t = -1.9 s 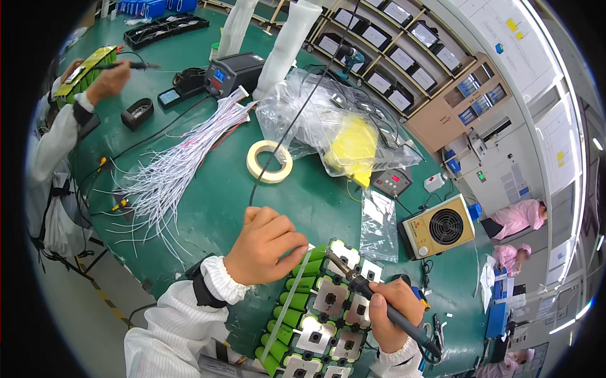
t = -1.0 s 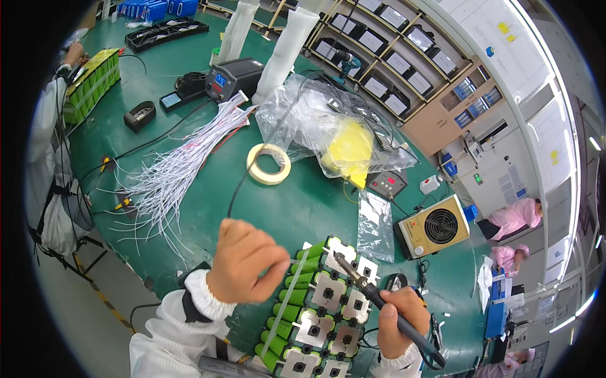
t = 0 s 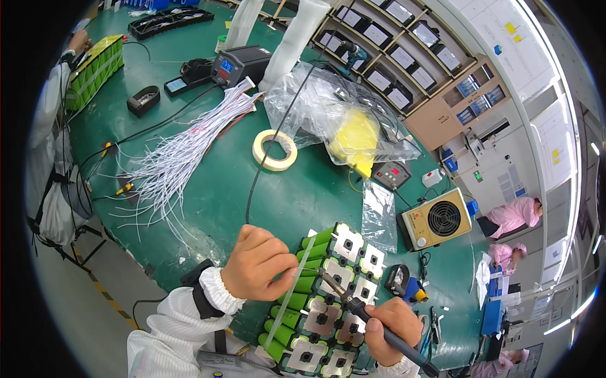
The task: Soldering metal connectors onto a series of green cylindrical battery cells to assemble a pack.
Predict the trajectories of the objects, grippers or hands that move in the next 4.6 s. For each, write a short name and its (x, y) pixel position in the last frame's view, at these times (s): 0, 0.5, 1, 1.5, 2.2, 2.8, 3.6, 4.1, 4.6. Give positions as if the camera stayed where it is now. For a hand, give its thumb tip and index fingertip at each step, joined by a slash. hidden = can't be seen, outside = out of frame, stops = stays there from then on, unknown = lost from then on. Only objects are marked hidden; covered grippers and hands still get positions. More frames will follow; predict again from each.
soldering iron: (373, 322) (372, 323) (372, 324) (385, 337) (361, 369) (359, 372) (364, 370) outside outside
solder wire in black sleeve: (253, 187) (258, 189) (249, 187) (231, 198) (218, 211) (220, 213) (178, 216) (195, 241) (199, 244)
left hand: (287, 268)/(290, 266) (295, 268)/(297, 267) (291, 259)/(293, 256) (273, 286)/(278, 286) (273, 305)/(273, 306) (279, 305)/(278, 306) (254, 317)/(262, 319) (251, 345)/(252, 348) (257, 340)/(257, 344)
right hand: (367, 320)/(368, 310) (367, 320)/(368, 311) (365, 320)/(368, 311) (382, 332)/(383, 322) (355, 353)/(357, 345) (352, 354)/(353, 345) (357, 351)/(357, 340) outside/(369, 363) outside

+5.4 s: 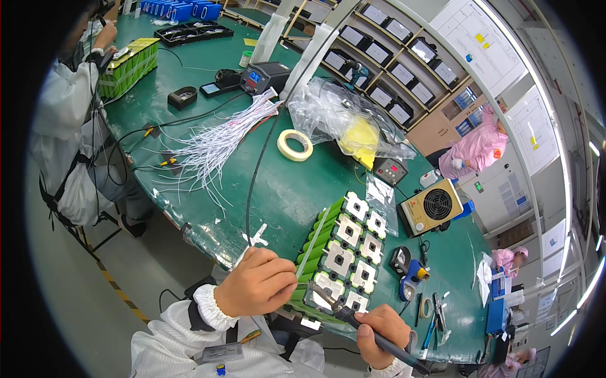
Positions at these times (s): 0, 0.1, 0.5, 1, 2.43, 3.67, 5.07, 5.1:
soldering iron: (363, 327) (363, 327) (362, 327) (367, 324) (428, 287) stops
green cell battery pack: (338, 258) (338, 258) (338, 258) (338, 258) (338, 258) (338, 258) (324, 263) (324, 262)
solder wire in black sleeve: (250, 197) (250, 197) (242, 195) (239, 195) (274, 142) (272, 143) (265, 155) (265, 155)
left hand: (290, 284)/(291, 281) (290, 285)/(293, 282) (281, 278)/(284, 275) (275, 277)/(278, 276) (265, 189)/(262, 187) (257, 195)/(263, 187) (301, 323)/(295, 262) (300, 323)/(296, 262)
right hand: (359, 326)/(359, 316) (359, 326)/(358, 316) (359, 326)/(358, 317) (365, 324)/(364, 315) (416, 339)/(438, 323) (423, 270)/(421, 262) (356, 234)/(351, 227) (355, 234)/(350, 226)

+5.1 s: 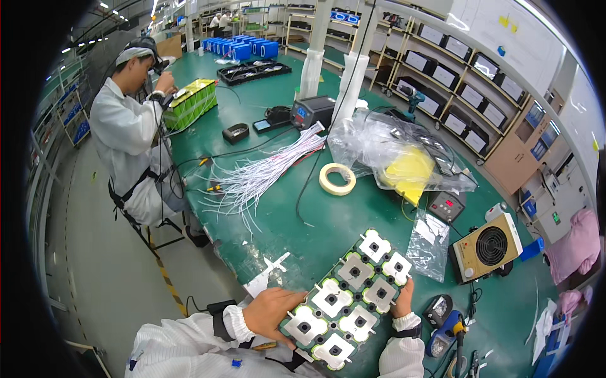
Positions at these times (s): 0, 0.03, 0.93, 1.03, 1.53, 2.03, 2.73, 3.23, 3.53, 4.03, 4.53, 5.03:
green cell battery pack: (347, 301) (348, 300) (348, 299) (349, 300) (360, 292) (377, 318) (388, 329) (368, 326) (362, 324) (368, 312) (333, 290) (341, 290)
left hand: (294, 350)/(307, 293) (294, 350)/(307, 293) (296, 348)/(312, 295) (296, 347)/(310, 296) (311, 343)/(315, 305) (330, 361)/(333, 327) (349, 362)/(356, 339) (333, 366)/(343, 349) (325, 367)/(336, 355) (313, 377)/(323, 371) (269, 320)/(279, 257) (294, 334)/(308, 279)
right hand: (395, 275)/(393, 267) (395, 275)/(392, 266) (393, 281)/(388, 272) (395, 283)/(391, 274) (417, 266)/(409, 260) (399, 247)/(422, 252) (373, 269)/(418, 272) (348, 262)/(392, 263) (344, 264)/(380, 259) (420, 131)/(417, 147) (342, 361)/(371, 353) (317, 343)/(348, 323)

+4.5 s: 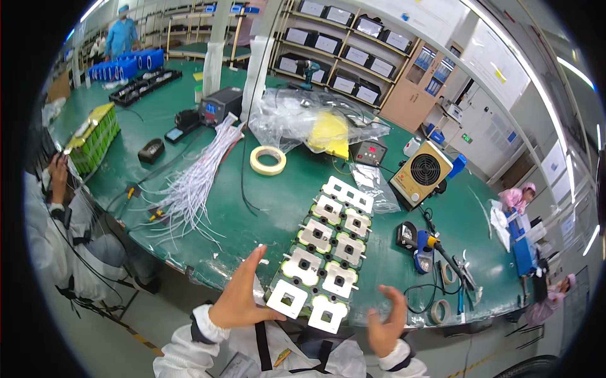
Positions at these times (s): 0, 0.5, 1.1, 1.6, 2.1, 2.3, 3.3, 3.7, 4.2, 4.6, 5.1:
soldering iron: (443, 253) (443, 253) (443, 253) (443, 253) (443, 253) (443, 253) (443, 253) (441, 252) (441, 257) (410, 264) (430, 321)
green cell battery pack: (322, 255) (331, 250) (335, 252) (372, 257) stops
solder wire in black sleeve: (242, 175) (242, 175) (242, 175) (250, 127) (267, 212) (273, 240) (270, 245) (269, 245) (268, 241) (261, 243) (275, 213)
left hand: (282, 316)/(258, 251) (310, 316)/(294, 258) (265, 271)/(267, 239) (286, 227)/(286, 220) (332, 325)/(339, 306) (314, 349)/(325, 341) (320, 333)/(323, 332) (315, 329)/(317, 328) (311, 328)/(313, 327) (314, 327)/(314, 328) (325, 302)/(331, 302)
right hand: (368, 310)/(385, 289) (333, 311)/(348, 278) (339, 308)/(348, 280) (423, 296)/(431, 280) (376, 336)/(383, 331) (372, 357)/(384, 354) (431, 272)/(421, 267) (435, 242)/(432, 242) (437, 248)/(434, 247) (405, 256)/(409, 251) (419, 313)/(425, 308)

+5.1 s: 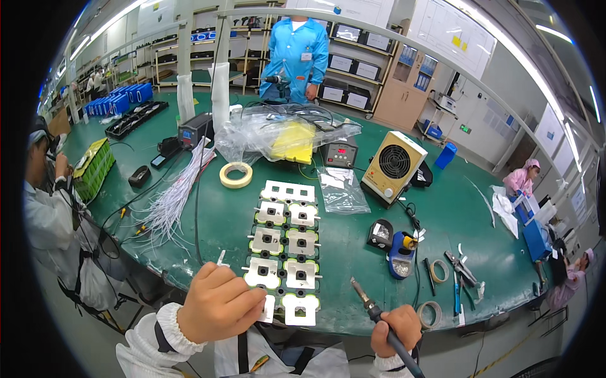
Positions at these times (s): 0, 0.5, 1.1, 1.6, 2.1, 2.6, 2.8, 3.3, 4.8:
soldering iron: (384, 328) (345, 356) (331, 362) stops
solder wire in black sleeve: (196, 213) (214, 227) (212, 231) (211, 231) (216, 232) (219, 233) (221, 233) (223, 232) (226, 231)
left hand: (256, 299)/(258, 298) (256, 321)/(255, 325) (264, 320)/(260, 325) (264, 319)/(259, 325) (267, 322)/(268, 325) (271, 322)/(270, 326) stops
right hand: (376, 319)/(383, 313) (346, 363)/(346, 360) (338, 364)/(340, 360) stops

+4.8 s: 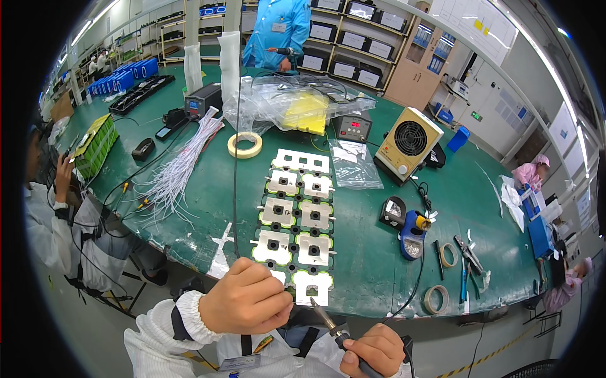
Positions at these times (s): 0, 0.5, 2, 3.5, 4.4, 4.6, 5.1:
soldering iron: (350, 350) (375, 324) (383, 305) (388, 301) (380, 265) stops
solder wire in black sleeve: (235, 200) (216, 153) (266, 145) (277, 144) (270, 122) stops
left hand: (280, 302)/(282, 304) (263, 240)/(273, 237) (309, 248)/(313, 243) (310, 238)/(314, 231) (310, 214)/(315, 210) stops
right hand: (350, 346)/(351, 343) (367, 326)/(371, 318) (367, 292)/(372, 284) (375, 289)/(376, 284) (366, 255)/(369, 244) stops

